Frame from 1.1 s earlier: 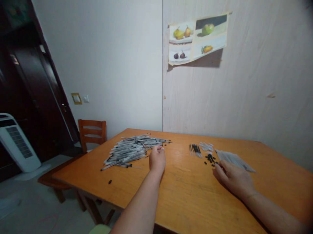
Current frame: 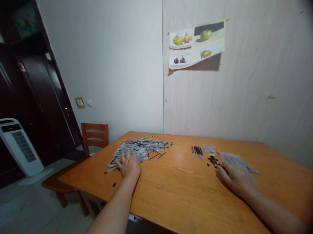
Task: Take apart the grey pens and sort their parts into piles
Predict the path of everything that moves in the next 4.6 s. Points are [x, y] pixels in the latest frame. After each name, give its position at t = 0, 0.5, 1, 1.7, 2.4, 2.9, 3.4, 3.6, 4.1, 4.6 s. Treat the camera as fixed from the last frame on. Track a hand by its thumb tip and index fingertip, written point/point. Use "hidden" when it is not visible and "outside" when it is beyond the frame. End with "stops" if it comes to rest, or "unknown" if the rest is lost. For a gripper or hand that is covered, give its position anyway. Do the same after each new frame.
grey pen barrel: hidden hidden hidden [190, 144] [203, 150] [201, 153] [200, 154] [199, 154] [185, 149] [185, 150]
translucent pen cap: hidden hidden hidden [192, 156] [208, 162] [207, 165] [207, 166] [207, 167] [203, 168] [221, 155]
black pen tip: hidden hidden hidden [189, 131] [199, 137] [196, 140] [194, 141] [192, 142] [178, 139] [180, 141]
left hand: [135, 161]/[136, 159] [136, 161]/[136, 160] [147, 155]/[147, 154] [191, 146]/[193, 146] [206, 153]/[206, 153] [201, 151]/[205, 154] [199, 151]/[204, 155] [196, 151]/[201, 154] [185, 147]/[188, 148] [187, 150]/[189, 152]
right hand: [219, 169]/[224, 175] [219, 170]/[224, 175] [219, 169]/[223, 174] [219, 165]/[221, 171] [209, 163]/[209, 172] [207, 164]/[208, 180] [206, 167]/[202, 171] [205, 168]/[202, 171] [205, 170]/[206, 179] [219, 155]/[218, 163]

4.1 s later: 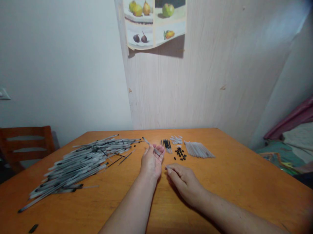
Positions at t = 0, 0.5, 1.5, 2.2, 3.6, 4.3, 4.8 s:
grey pen barrel: [152, 148] [152, 148] [153, 149] [154, 149] [179, 155] [166, 150] [166, 151]
translucent pen cap: [167, 168] [185, 149] [183, 137] [182, 138] hidden hidden hidden
black pen tip: [143, 138] [146, 139] [148, 139] [149, 139] hidden [180, 157] hidden
left hand: [151, 146]/[154, 147] [154, 148]/[156, 150] [155, 148]/[157, 151] [156, 148]/[158, 151] [184, 157]/[183, 159] [172, 149]/[175, 154] [171, 149]/[172, 155]
right hand: [169, 170]/[170, 180] [183, 150]/[183, 157] [184, 143]/[186, 140] [184, 139]/[186, 139] unknown

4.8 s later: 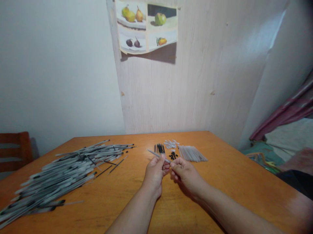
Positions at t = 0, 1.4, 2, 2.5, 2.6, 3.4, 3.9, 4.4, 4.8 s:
grey pen barrel: [159, 157] [158, 157] [159, 158] [158, 158] [158, 158] [152, 157] [153, 157] [156, 158] [140, 154]
black pen tip: hidden [170, 164] [172, 166] [171, 165] [172, 165] [177, 163] hidden hidden hidden
black ink refill: hidden hidden hidden hidden hidden hidden hidden [167, 162] [161, 159]
left hand: [165, 154]/[166, 161] [165, 154]/[165, 162] [164, 154]/[165, 161] [163, 154]/[163, 161] [162, 154]/[163, 160] [155, 154]/[158, 159] [157, 153]/[158, 159] [161, 154]/[162, 160] [147, 150]/[148, 156]
right hand: [171, 164]/[173, 168] [171, 163]/[172, 170] [172, 162]/[172, 170] [170, 167]/[174, 166] [171, 167]/[174, 167] [179, 162]/[179, 163] [179, 160]/[177, 161] [171, 166]/[170, 168] [176, 166]/[175, 169]

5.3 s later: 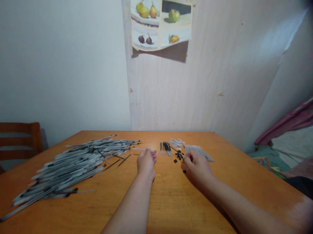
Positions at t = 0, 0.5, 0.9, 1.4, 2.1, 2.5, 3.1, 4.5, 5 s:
grey pen barrel: [145, 150] [146, 150] [146, 150] [147, 150] [148, 149] [150, 149] [168, 153] [201, 154] [201, 153]
black ink refill: [177, 151] [172, 148] [170, 149] [169, 148] [169, 148] [169, 148] hidden hidden hidden
left hand: [150, 145]/[153, 151] [151, 146]/[154, 152] [151, 147]/[154, 153] [152, 147]/[155, 152] [153, 147]/[156, 153] [156, 146]/[158, 153] [175, 153]/[175, 158] [169, 153]/[169, 156] [169, 152]/[168, 156]
right hand: [186, 157]/[187, 162] [178, 153]/[179, 156] [176, 153]/[177, 156] [183, 160]/[185, 165] [187, 162]/[185, 159] [189, 163]/[187, 163] [185, 164]/[184, 164] [201, 159]/[205, 164] [200, 160]/[205, 164]

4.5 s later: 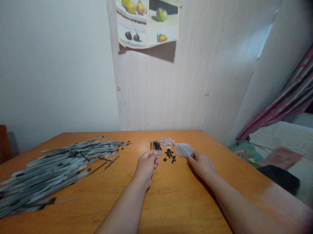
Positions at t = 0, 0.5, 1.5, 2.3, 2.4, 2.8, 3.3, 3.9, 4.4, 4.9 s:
left hand: [158, 152]/[158, 156] [158, 151]/[157, 156] [157, 151]/[157, 156] [155, 150]/[155, 155] [153, 150]/[153, 154] unknown
right hand: [189, 157]/[192, 161] [189, 158]/[193, 161] [185, 157]/[190, 163] [169, 167]/[175, 174] [169, 168]/[175, 174] [169, 168]/[175, 173] [169, 169]/[176, 173] [169, 171]/[176, 175] stops

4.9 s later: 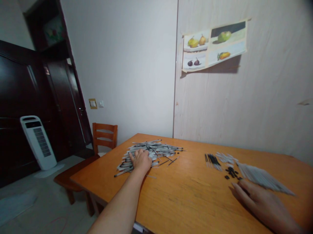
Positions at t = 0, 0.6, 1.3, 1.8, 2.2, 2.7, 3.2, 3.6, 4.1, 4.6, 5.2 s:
grey pen with cap: hidden hidden hidden hidden hidden [203, 164] [211, 166] [215, 168] [216, 170] [234, 179] [239, 181]
left hand: [148, 158]/[149, 156] [147, 158]/[150, 157] [149, 158]/[151, 157] [153, 155]/[157, 154] [177, 152]/[179, 151] [195, 149]/[195, 151] [200, 153]/[200, 154] [205, 155]/[204, 155] [213, 158]/[213, 158] [242, 178]/[240, 183] [249, 179]/[246, 187]

